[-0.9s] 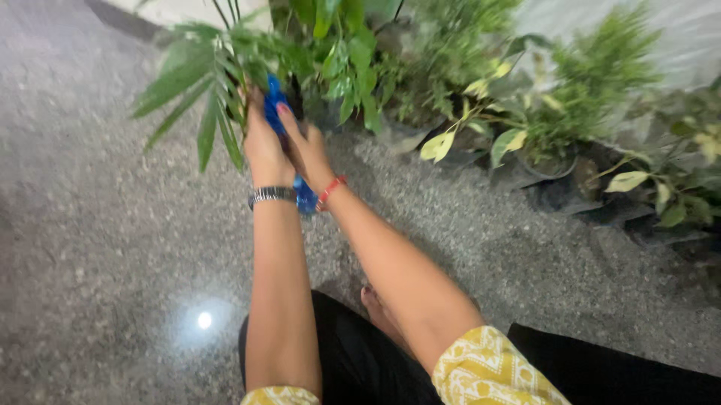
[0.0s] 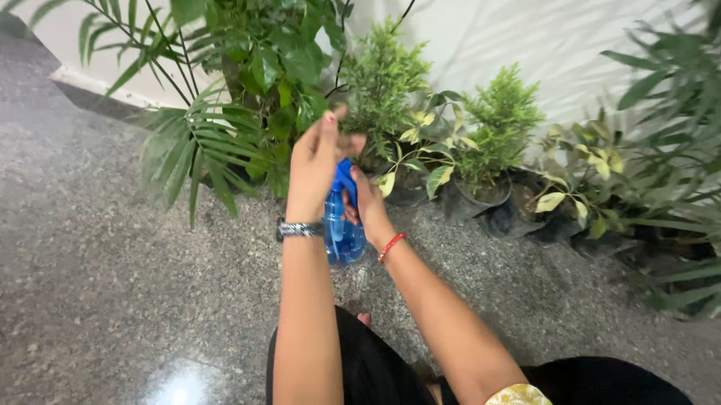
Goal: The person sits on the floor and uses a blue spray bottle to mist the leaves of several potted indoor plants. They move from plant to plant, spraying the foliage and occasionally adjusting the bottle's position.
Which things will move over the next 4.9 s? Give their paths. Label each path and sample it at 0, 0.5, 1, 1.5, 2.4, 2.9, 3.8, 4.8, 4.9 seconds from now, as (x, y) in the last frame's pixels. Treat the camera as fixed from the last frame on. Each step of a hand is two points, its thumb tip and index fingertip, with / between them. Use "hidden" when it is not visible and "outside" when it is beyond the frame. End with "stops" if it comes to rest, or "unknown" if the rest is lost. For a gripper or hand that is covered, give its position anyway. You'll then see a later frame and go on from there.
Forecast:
blue spray bottle: (344, 211) (337, 185) (324, 178) (317, 175) (317, 164) stops
left hand: (329, 117)/(345, 111) (263, 126)/(292, 104) (258, 137)/(285, 118) (259, 145)/(274, 127) (271, 140)/(290, 124) stops
right hand: (357, 166)/(348, 198) (349, 148)/(339, 181) (333, 139)/(326, 172) (318, 141)/(313, 168) (321, 134)/(313, 164) (318, 136)/(312, 165) stops

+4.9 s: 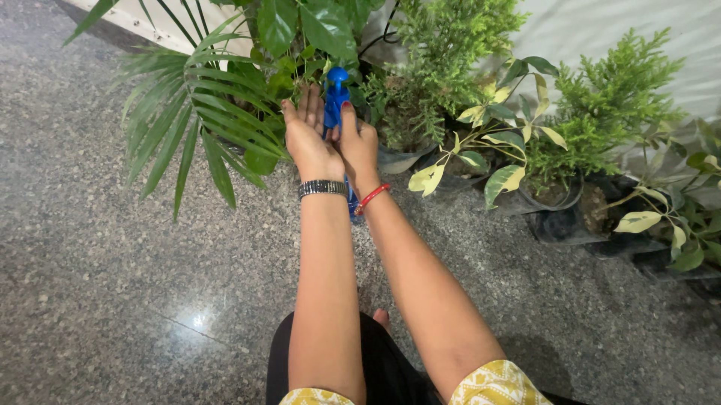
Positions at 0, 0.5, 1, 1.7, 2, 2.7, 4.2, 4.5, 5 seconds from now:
blue spray bottle: (341, 137) (341, 137) (342, 138) (342, 140) (341, 140) (375, 189) (411, 176) stops
left hand: (284, 103)/(307, 84) (284, 103)/(309, 84) (287, 103)/(311, 85) (289, 105)/(311, 87) (289, 108)/(312, 91) (356, 125)/(368, 117) (409, 184)/(399, 144) stops
right hand: (348, 105)/(335, 137) (347, 103)/(336, 138) (346, 105)/(335, 138) (345, 106)/(336, 141) (346, 111)/(335, 140) (397, 155)/(381, 183) (431, 147)/(412, 151) (432, 147)/(416, 158) (435, 147)/(415, 150)

